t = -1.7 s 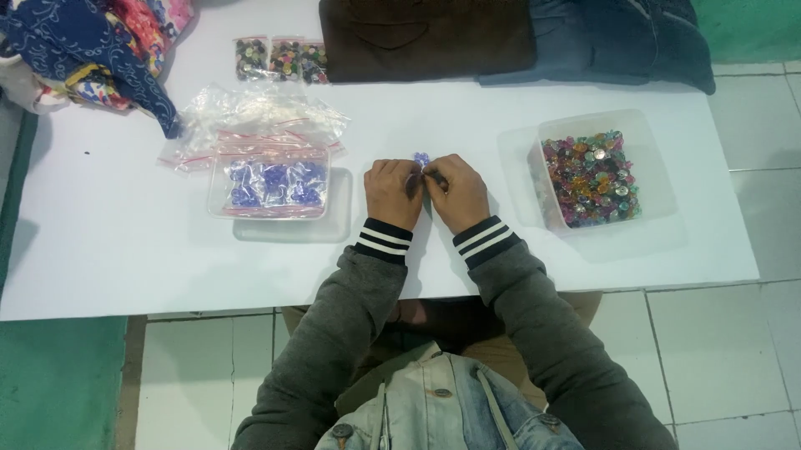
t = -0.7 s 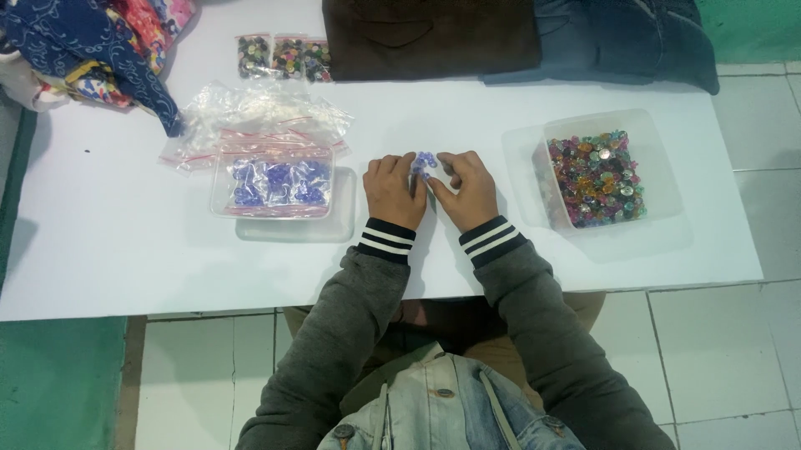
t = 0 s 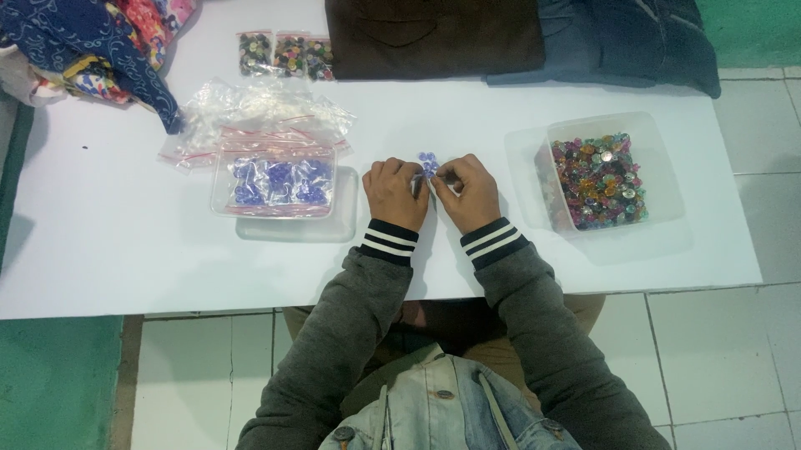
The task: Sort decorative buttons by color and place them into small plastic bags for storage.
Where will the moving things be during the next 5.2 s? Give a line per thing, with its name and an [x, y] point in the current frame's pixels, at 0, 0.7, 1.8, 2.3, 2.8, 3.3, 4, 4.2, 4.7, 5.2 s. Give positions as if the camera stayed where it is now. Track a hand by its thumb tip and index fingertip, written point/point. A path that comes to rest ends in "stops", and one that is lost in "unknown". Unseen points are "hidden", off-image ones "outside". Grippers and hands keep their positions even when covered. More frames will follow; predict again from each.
left hand: [421, 182]/[419, 175] [421, 182]/[420, 176] [418, 181]/[414, 159] [420, 183]/[417, 159] [421, 189]/[414, 161] [483, 247]/[496, 229] [572, 195]/[570, 200] [573, 186]/[571, 195] [559, 174]/[564, 178] [562, 184]/[563, 191]
right hand: [433, 178]/[438, 174] [434, 177]/[436, 175] [434, 179]/[436, 162] [432, 178]/[434, 155] [442, 190]/[449, 159] [556, 271]/[549, 245] [615, 235]/[612, 247] [614, 233]/[611, 239] [578, 235]/[584, 257] [601, 201]/[589, 187]

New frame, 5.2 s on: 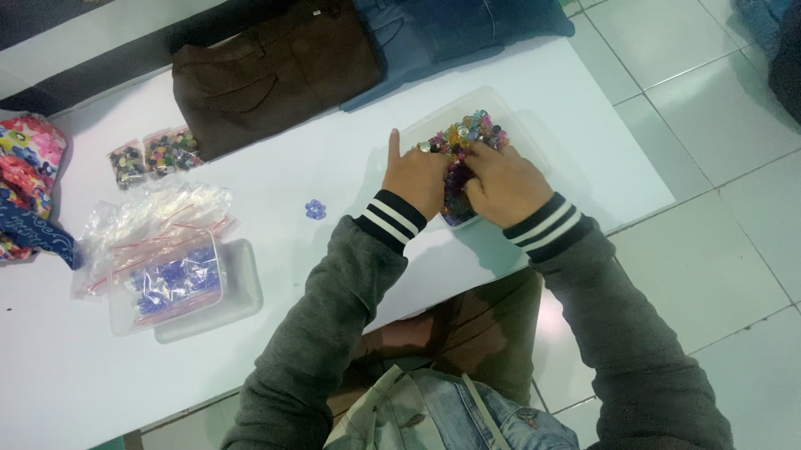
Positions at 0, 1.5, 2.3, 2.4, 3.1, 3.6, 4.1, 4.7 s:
left hand: [431, 179]/[436, 184] [433, 158]/[435, 165] [434, 158]/[437, 164] [434, 158]/[440, 159] [403, 188]/[402, 175] [311, 241]/[308, 236] [311, 232]/[306, 232] [315, 232]/[311, 230]
right hand: [470, 181]/[464, 169] [465, 145]/[457, 141] [471, 149]/[455, 140] [468, 148]/[458, 140] [406, 182]/[406, 173] [324, 231]/[329, 227] [320, 229]/[326, 223] [318, 227]/[323, 223]

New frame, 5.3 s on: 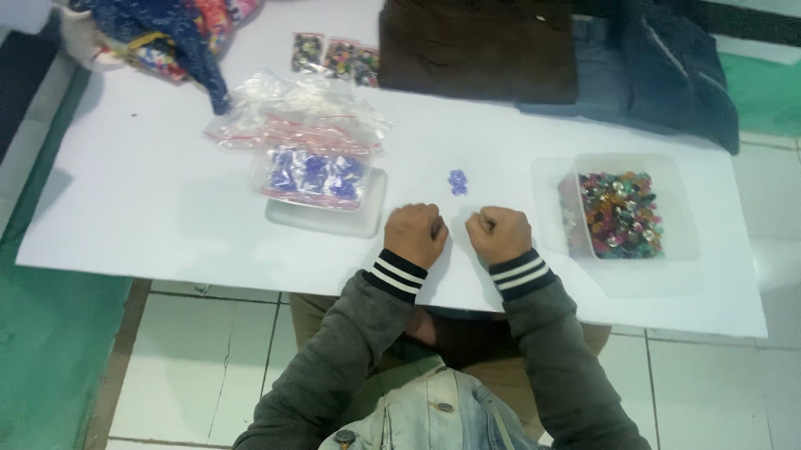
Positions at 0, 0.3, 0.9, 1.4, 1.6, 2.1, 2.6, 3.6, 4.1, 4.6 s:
small clear zip bag: hidden hidden hidden [396, 102] [438, 93] [496, 89] [479, 102] [485, 103] [483, 111] [488, 109]
left hand: [439, 224]/[434, 231] [417, 214]/[413, 215] [378, 130]/[370, 133] [393, 101]/[395, 89] [453, 111]/[442, 105] [479, 106]/[485, 105] [494, 116]/[490, 122] [483, 118]/[489, 106] [490, 116]/[489, 105] [499, 124]/[499, 87]
right hand: [478, 215]/[487, 238] [424, 201]/[437, 215] [391, 152]/[383, 140] [418, 125]/[409, 122] [459, 109]/[456, 108] [487, 122]/[490, 105] [492, 133]/[495, 102] [505, 121]/[489, 119] [493, 128]/[490, 127] [511, 116]/[493, 115]

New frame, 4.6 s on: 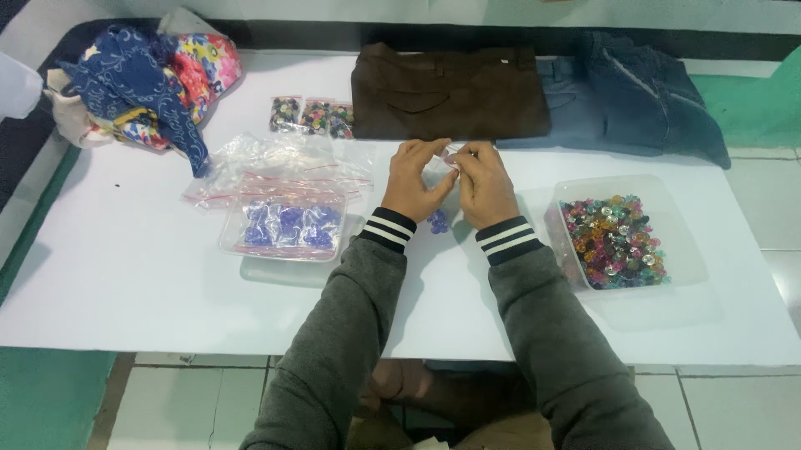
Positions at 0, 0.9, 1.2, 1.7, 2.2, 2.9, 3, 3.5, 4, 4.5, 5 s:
left hand: [455, 174]/[450, 142] [442, 165]/[429, 137] [442, 166]/[430, 137] [443, 169]/[431, 137] [445, 171]/[434, 140] [467, 180]/[460, 149] [464, 179]/[457, 148] [444, 162]/[432, 135] [445, 163]/[436, 138] [448, 167]/[438, 139] [465, 174]/[458, 145]
right hand: [465, 167]/[448, 167] [428, 222]/[440, 210] [442, 217]/[445, 214] [445, 219]/[447, 214] [447, 220]/[446, 212] [467, 162]/[468, 155] [472, 155]/[473, 146] [438, 214]/[452, 208] [447, 218]/[447, 210] [450, 219]/[451, 212] [492, 158]/[495, 149]

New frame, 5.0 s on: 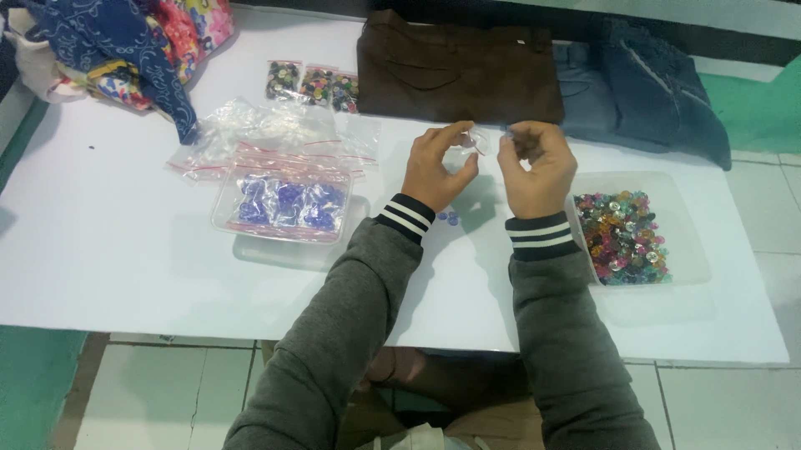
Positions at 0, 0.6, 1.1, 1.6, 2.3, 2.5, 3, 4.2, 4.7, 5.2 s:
small clear zip bag: [468, 143] [478, 149] [463, 131] [464, 129] [455, 127] [456, 125] [484, 152] [479, 162] [468, 151] [447, 138]
left hand: [476, 156]/[472, 124] [482, 162]/[482, 128] [466, 140]/[461, 124] [467, 142]/[461, 125] [459, 136]/[453, 121] [457, 135]/[453, 119] [488, 160]/[489, 138] [488, 172]/[485, 122] [491, 161]/[485, 133] [457, 140]/[449, 111]
right hand: [509, 140]/[514, 131] [494, 148]/[491, 143] [520, 136]/[512, 139] [516, 182]/[544, 168] [458, 202]/[447, 201] [470, 187]/[459, 187] [503, 146]/[504, 137] [499, 174]/[480, 163] [494, 155]/[484, 156] [448, 226]/[450, 206]

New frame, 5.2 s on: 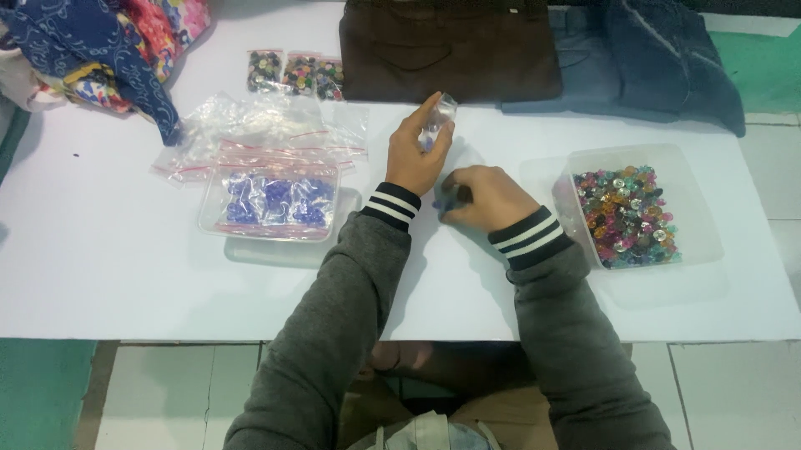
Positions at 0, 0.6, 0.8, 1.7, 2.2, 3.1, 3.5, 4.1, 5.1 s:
bunch of purple buttons: [443, 204] [438, 143] [438, 146] [440, 147] [432, 145] [435, 136] [458, 154] hidden hidden
small clear zip bag: [437, 122] [445, 129] [444, 132] [446, 131] [439, 127] [438, 127] [462, 144] [469, 143] [458, 143]
left hand: [448, 124]/[438, 94] [454, 137]/[452, 94] [454, 135]/[452, 94] [456, 132]/[448, 88] [449, 129]/[439, 85] [448, 126]/[438, 86] [470, 148]/[470, 103] [466, 153]/[481, 107] [453, 150]/[465, 125]
right hand: [443, 216]/[445, 194] [475, 150]/[471, 146] [489, 148]/[483, 137] [496, 128]/[484, 120] [460, 174]/[455, 171] [458, 195]/[453, 192] [465, 135]/[464, 137] [484, 161]/[475, 149] [466, 172]/[464, 164]

